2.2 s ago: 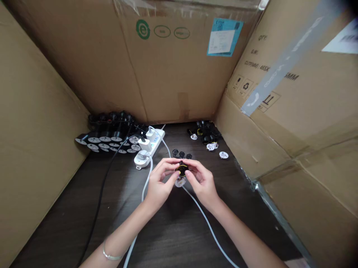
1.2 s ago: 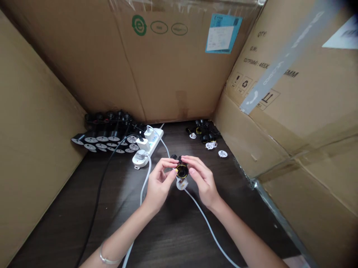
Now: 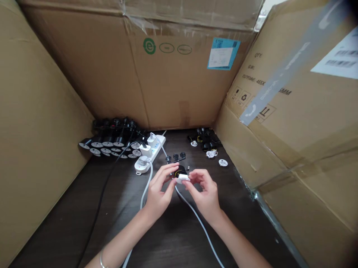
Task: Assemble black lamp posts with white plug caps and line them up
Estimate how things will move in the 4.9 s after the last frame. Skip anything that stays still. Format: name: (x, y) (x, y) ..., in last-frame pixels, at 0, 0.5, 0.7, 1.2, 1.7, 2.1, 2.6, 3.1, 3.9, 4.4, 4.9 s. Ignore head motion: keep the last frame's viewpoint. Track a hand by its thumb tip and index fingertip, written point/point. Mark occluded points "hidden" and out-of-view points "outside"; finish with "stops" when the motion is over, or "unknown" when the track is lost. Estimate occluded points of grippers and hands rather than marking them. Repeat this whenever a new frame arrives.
round white plug cap: (183, 178) (183, 179) (184, 180) (184, 180) (181, 178) (185, 179) (191, 174) (183, 180) stops
left hand: (176, 180)/(180, 169) (176, 184)/(180, 171) (175, 183)/(180, 172) (175, 184)/(180, 171) (175, 184)/(184, 171) (174, 181)/(176, 172) (175, 171)/(174, 165) (177, 172)/(180, 163) (178, 174)/(182, 165) (180, 181)/(183, 164) (179, 177)/(183, 165)
right hand: (185, 181)/(189, 176) (188, 180)/(187, 171) (189, 182)/(184, 178) (189, 183)/(191, 185) (189, 181)/(184, 179) (188, 179)/(185, 173) (191, 175)/(194, 172) (183, 180)/(187, 179) (186, 179)/(189, 182) (187, 178)/(190, 183) (187, 178)/(192, 186)

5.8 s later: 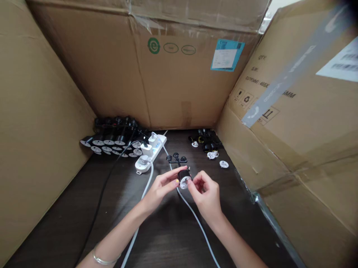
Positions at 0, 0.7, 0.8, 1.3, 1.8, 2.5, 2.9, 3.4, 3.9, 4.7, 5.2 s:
left hand: (180, 182)/(186, 168) (185, 183)/(187, 169) (187, 186)/(188, 169) (186, 187)/(186, 171) (187, 188)/(185, 173) (186, 186)/(181, 179) (187, 185)/(181, 181) (185, 183)/(179, 179) (186, 184)/(179, 179) (183, 178)/(178, 179) (183, 179)/(179, 180)
right hand: (188, 181)/(195, 189) (189, 180)/(195, 187) (189, 180)/(196, 187) (188, 181)/(195, 188) (189, 182)/(187, 180) (191, 180)/(189, 177) (191, 181)/(189, 178) (190, 180)/(189, 175) (190, 179)/(189, 176) (194, 176)/(188, 172) (189, 180)/(181, 170)

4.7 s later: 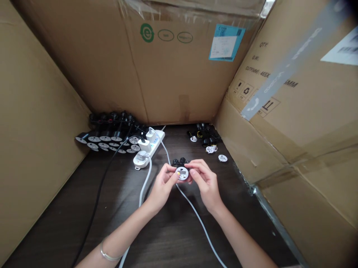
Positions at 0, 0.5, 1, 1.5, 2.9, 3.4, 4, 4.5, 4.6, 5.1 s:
right hand: (192, 170)/(185, 166) (186, 175)/(179, 165) (185, 174)/(179, 165) (184, 177)/(178, 165) (184, 175)/(181, 164) (186, 175)/(184, 169) (183, 179)/(181, 166) (185, 177)/(183, 167) stops

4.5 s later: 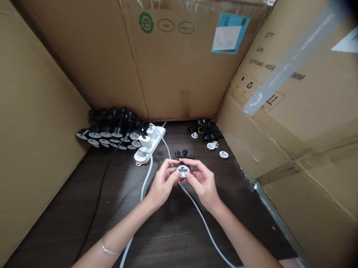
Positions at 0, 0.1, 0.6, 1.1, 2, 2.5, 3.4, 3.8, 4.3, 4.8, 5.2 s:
right hand: (186, 173)/(184, 163) (187, 173)/(184, 163) (186, 172)/(185, 163) (185, 174)/(193, 159) (185, 174)/(188, 170) (185, 174)/(188, 170) (188, 174)/(187, 169) (189, 171)/(186, 167) (189, 172)/(186, 167) (188, 172)/(188, 171) (187, 173)/(189, 176)

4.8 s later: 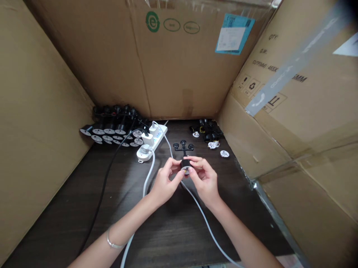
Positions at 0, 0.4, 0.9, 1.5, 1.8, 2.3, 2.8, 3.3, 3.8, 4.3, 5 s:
left hand: (185, 172)/(183, 167) (185, 170)/(183, 169) (181, 165)/(178, 168) (183, 167)/(181, 167) (186, 172)/(182, 167) (183, 167)/(183, 165) (184, 168)/(184, 167) (183, 167)/(181, 166) (185, 169)/(183, 166) (186, 171)/(182, 169) (183, 166)/(183, 161)

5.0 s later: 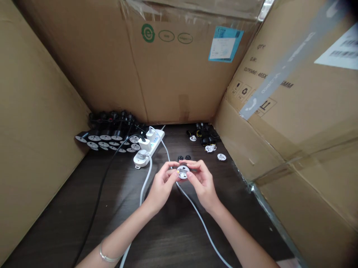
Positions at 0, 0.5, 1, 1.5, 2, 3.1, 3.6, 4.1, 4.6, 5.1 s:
black three-headed lamp post: (184, 163) (184, 163) (183, 163) (182, 163) (184, 161) (184, 159) (185, 157) (186, 158) (135, 114) (118, 122)
round white plug cap: (183, 172) (183, 173) (183, 172) (184, 174) (184, 175) (184, 174) (185, 175) (185, 175) (139, 143) (116, 136)
left hand: (180, 171)/(181, 166) (183, 174)/(179, 172) (181, 173)/(180, 171) (182, 173)/(180, 172) (183, 175)/(180, 173) (183, 178)/(179, 168) (182, 178)/(180, 167) (181, 179)/(181, 165) (142, 144)/(133, 126) (126, 134)/(128, 126)
right hand: (188, 172)/(189, 170) (188, 174)/(188, 173) (186, 173)/(187, 169) (187, 172)/(186, 171) (187, 175)/(188, 175) (186, 176)/(190, 172) (187, 176)/(190, 174) (190, 176)/(188, 174) (191, 185)/(194, 168) (192, 183)/(194, 169)

